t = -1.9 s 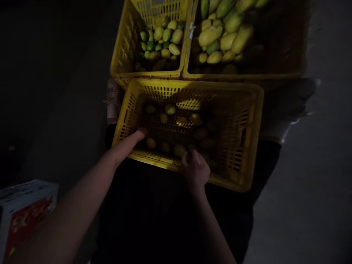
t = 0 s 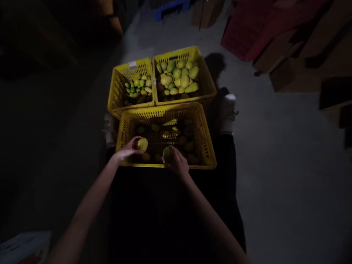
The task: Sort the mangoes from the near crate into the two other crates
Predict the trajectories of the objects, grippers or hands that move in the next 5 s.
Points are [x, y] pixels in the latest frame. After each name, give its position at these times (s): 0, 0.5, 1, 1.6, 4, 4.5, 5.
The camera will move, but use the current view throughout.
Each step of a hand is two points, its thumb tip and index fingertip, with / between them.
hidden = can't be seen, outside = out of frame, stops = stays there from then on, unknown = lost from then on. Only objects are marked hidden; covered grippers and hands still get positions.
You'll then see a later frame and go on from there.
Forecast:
green-yellow mango: [167, 154] [151, 201] [154, 215] [132, 248] [148, 215] [144, 246] outside
oval yellow mango: [142, 144] [131, 197] [114, 207] [116, 227] [132, 198] [126, 214] [153, 257]
left hand: [144, 154]/[143, 139] [131, 218]/[131, 186] [99, 202]/[113, 192] [97, 214]/[112, 219] [111, 205]/[128, 193] [102, 225]/[120, 219] outside
right hand: [164, 158]/[169, 148] [142, 212]/[154, 190] [160, 215]/[142, 194] [124, 257]/[127, 227] [149, 220]/[152, 198] [148, 248]/[145, 231] outside

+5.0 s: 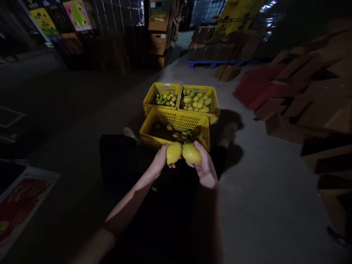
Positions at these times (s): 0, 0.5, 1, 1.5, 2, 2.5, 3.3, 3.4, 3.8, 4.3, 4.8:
green-yellow mango: [191, 153] [192, 154] [181, 135] [187, 133] [189, 123] [192, 123] [190, 120] [190, 119] [194, 117] stops
oval yellow mango: [174, 153] [177, 154] [167, 134] [173, 133] [172, 119] [171, 123] [177, 116] [176, 115] stops
left hand: [170, 140]/[178, 152] [172, 144]/[179, 153] [166, 123]/[172, 133] [175, 125]/[177, 133] [171, 115]/[176, 117] [169, 118]/[175, 118] [177, 107]/[183, 111] [175, 108]/[182, 110] [174, 110]/[180, 109] [172, 111]/[178, 109] [172, 108]/[177, 105]
right hand: [196, 141]/[192, 151] [195, 140]/[189, 149] [183, 126]/[180, 134] [186, 124]/[183, 131] [190, 121]/[188, 122] [195, 117]/[192, 120] unknown

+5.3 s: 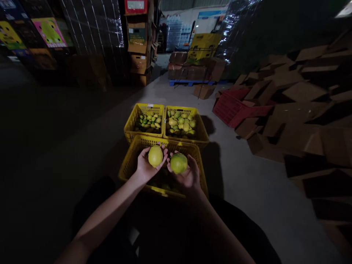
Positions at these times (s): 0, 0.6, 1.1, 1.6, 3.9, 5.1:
green-yellow mango: [179, 163] [179, 162] [183, 161] [199, 164] hidden hidden
oval yellow mango: [156, 156] [155, 156] [160, 165] [162, 167] hidden hidden
left hand: [152, 148]/[158, 142] [151, 149]/[157, 143] [161, 156]/[167, 157] [142, 144]/[155, 147] [135, 135]/[137, 134] [166, 173]/[169, 176]
right hand: [186, 154]/[178, 152] [186, 156]/[179, 151] [191, 156]/[185, 152] [204, 159]/[202, 157] [158, 163]/[158, 161] [205, 145]/[200, 149]

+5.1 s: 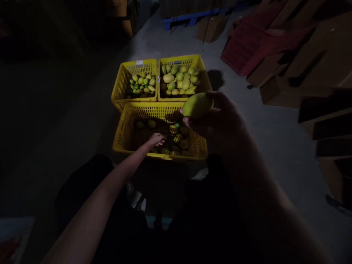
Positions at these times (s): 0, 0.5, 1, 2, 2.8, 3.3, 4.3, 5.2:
small yellow mango: [197, 106] [209, 108] [197, 115] [164, 112] [161, 107] [160, 109] [163, 118] [159, 110]
large round green mango: hidden hidden [161, 133] [146, 122] [139, 109] [138, 109] [143, 120] [139, 121]
right hand: [205, 92]/[197, 99] [217, 94]/[202, 103] [203, 101]/[193, 109] [160, 107]/[163, 107] [152, 118]/[163, 99] [151, 120]/[161, 101] [166, 104]/[159, 120] [154, 108]/[159, 101]

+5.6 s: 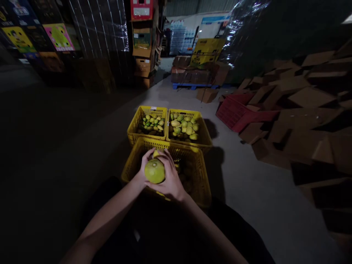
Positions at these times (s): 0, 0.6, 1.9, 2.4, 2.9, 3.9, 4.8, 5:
small yellow mango: [157, 154] [147, 151] [154, 158] [152, 156] [154, 152] [159, 150] stops
large round green mango: [155, 171] [179, 156] [166, 167] [164, 166] [173, 153] [177, 155] [182, 155] [180, 155]
right hand: [147, 181]/[154, 157] [167, 161]/[180, 147] [167, 157]/[160, 161] [163, 157]/[159, 160] [165, 159]/[178, 144] [180, 152]/[173, 151] [173, 163]/[186, 149] [175, 162]/[181, 148]

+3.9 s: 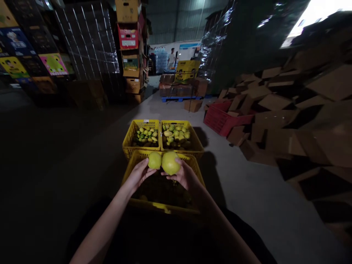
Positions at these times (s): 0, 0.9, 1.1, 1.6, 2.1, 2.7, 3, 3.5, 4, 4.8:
small yellow mango: [155, 161] [158, 162] [156, 161] [150, 166] [153, 166] [154, 167] [155, 163] [157, 162] [156, 171] [162, 168]
large round green mango: [171, 163] [176, 163] [174, 163] [168, 165] [171, 166] [169, 171] [172, 167] [174, 165] [172, 180] [181, 176]
left hand: [150, 159]/[154, 160] [160, 166]/[155, 156] [154, 161]/[154, 157] [155, 166]/[155, 161] [158, 173]/[153, 158] [149, 157]/[158, 173] [162, 171]/[155, 157] [153, 164]/[152, 158] [156, 160]/[158, 162] [169, 170]/[165, 160]
right hand: [174, 160]/[167, 159] [168, 171]/[179, 156] [170, 169]/[174, 156] [170, 165]/[166, 163] [165, 175]/[169, 158] [172, 161]/[161, 170] [165, 173]/[174, 163] [175, 170]/[177, 160] [169, 174]/[167, 171] [178, 171]/[176, 168]

